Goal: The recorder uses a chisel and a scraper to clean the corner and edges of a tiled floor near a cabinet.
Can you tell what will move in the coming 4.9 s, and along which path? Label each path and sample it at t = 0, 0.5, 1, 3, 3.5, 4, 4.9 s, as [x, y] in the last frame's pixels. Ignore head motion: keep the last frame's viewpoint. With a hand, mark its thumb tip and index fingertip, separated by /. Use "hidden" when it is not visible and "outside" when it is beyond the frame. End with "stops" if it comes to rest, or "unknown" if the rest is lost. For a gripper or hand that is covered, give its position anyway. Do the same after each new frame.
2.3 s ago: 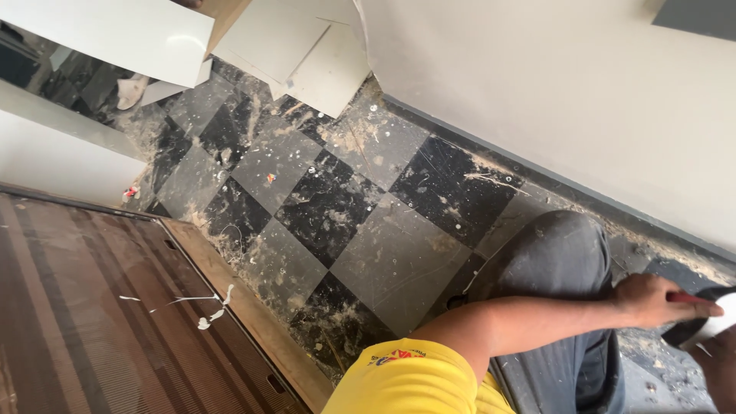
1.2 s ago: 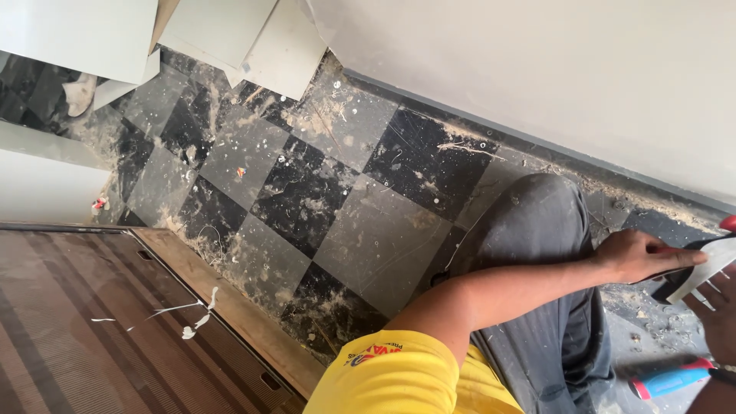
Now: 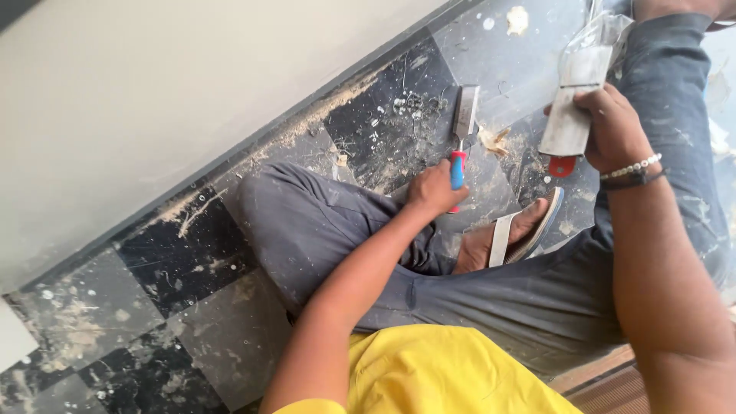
chisel with blue and red handle: [461, 148] [394, 129] [388, 144] [386, 137] stops
metal hand plane with red knobs: [575, 101] [596, 96] [592, 85] outside outside outside outside
left hand: [467, 190]/[444, 174] [352, 150]/[346, 130] [332, 147]/[324, 129] unknown
right hand: [576, 97]/[562, 86] [611, 91]/[584, 76] [607, 78]/[586, 63] outside outside unknown

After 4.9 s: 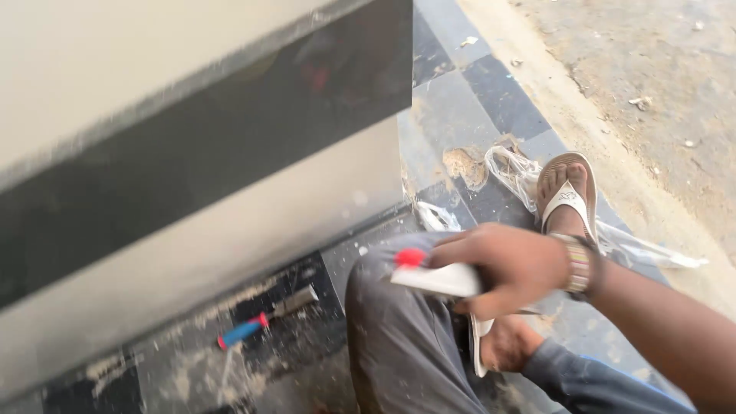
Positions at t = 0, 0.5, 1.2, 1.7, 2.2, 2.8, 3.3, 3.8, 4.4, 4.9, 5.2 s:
metal hand plane with red knobs: [460, 284] [367, 242] [575, 203] [483, 190] [405, 222] [547, 136] [572, 145] [483, 199] [416, 240] [465, 202] [466, 156]
right hand: [468, 315]/[430, 282] [378, 256]/[349, 238] [563, 210]/[531, 172] [487, 199]/[456, 169] [411, 208]/[373, 208] [524, 146]/[488, 133] [559, 155]/[534, 128] unknown

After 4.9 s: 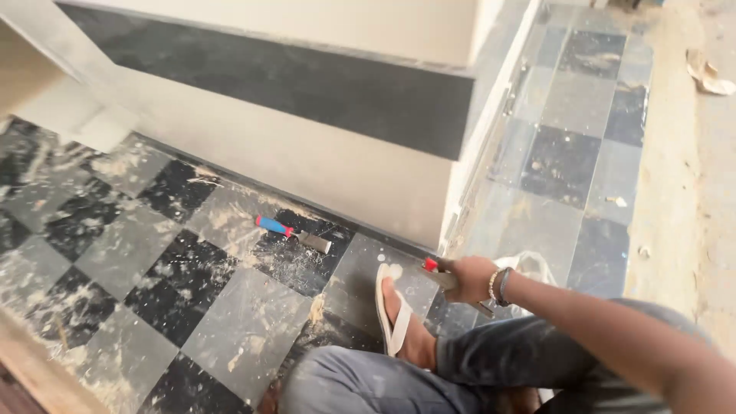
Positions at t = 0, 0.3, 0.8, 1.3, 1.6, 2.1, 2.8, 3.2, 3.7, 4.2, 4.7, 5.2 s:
chisel with blue and red handle: [293, 233] [293, 233] [293, 233] [293, 233] [293, 233] [301, 238] [412, 305] [486, 312] [505, 294] [512, 329] [508, 304] [495, 292]
metal hand plane with red knobs: [457, 286] [503, 269] [506, 256] [532, 257] stops
left hand: [268, 386]/[267, 383] [344, 242]/[328, 221] [490, 104]/[476, 88] [477, 119]/[455, 109] [348, 235]/[340, 241] [325, 234]/[309, 249] [389, 303]/[393, 295] [454, 294]/[457, 287] [439, 326]/[428, 300] [401, 325]/[395, 318] [384, 342]/[375, 336] [428, 275]/[412, 276]
right hand: [449, 293]/[439, 264] [497, 282]/[494, 260] [501, 266]/[498, 247] [498, 242]/[508, 226] [483, 298]/[487, 280] [482, 328]/[480, 309] [452, 340]/[436, 296] [487, 316]/[490, 302] [502, 297]/[512, 288] [508, 332]/[507, 313] [501, 314]/[501, 295] [501, 307]/[496, 288]

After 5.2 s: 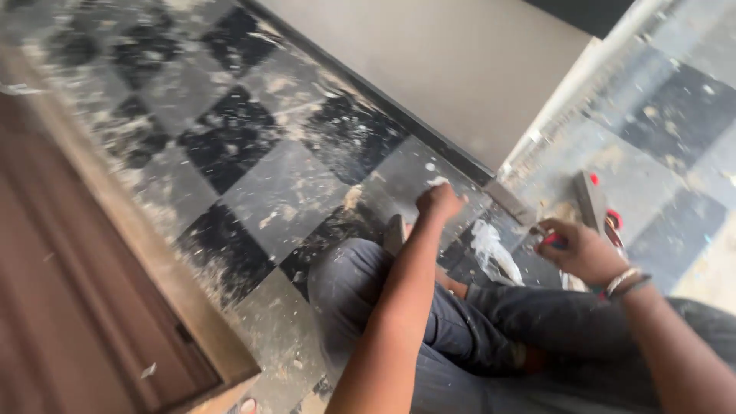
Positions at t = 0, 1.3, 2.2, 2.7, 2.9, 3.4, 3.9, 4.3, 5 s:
chisel with blue and red handle: [539, 232] [580, 222] [509, 225] [509, 220] [506, 221] [493, 229] [491, 231] [486, 229] [487, 226]
left hand: [466, 198]/[448, 195] [518, 211]/[511, 217] [495, 195]/[494, 213] [492, 192]/[495, 212] [491, 191]/[493, 215] [489, 195]/[487, 215] [489, 194]/[485, 216] [488, 194]/[482, 212] [484, 192]/[478, 207]
right hand: [538, 250]/[539, 231] [571, 235]/[557, 230] [506, 243]/[513, 236] [506, 240]/[513, 236] [502, 239]/[510, 237] [488, 241]/[496, 241] [484, 243]/[495, 243] [482, 255]/[492, 229] [486, 251]/[490, 221]

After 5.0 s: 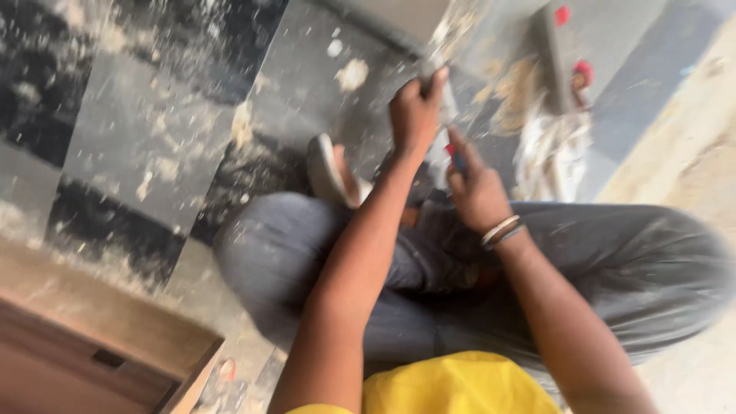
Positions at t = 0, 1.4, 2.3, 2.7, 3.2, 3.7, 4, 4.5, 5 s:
chisel with blue and red handle: [451, 139] [443, 127] [444, 129] [444, 127] [439, 133] [440, 130] [437, 132] stops
left hand: [439, 71]/[432, 91] [423, 57]/[426, 50] [425, 58]/[427, 57] [426, 57]/[428, 54] [421, 65]/[425, 64] [421, 58]/[422, 56] stops
right hand: [453, 169]/[453, 125] [448, 159]/[452, 119] [449, 157]/[451, 119] [448, 157]/[451, 118] [444, 165]/[444, 126] [445, 158]/[445, 121] [443, 162]/[443, 126] stops

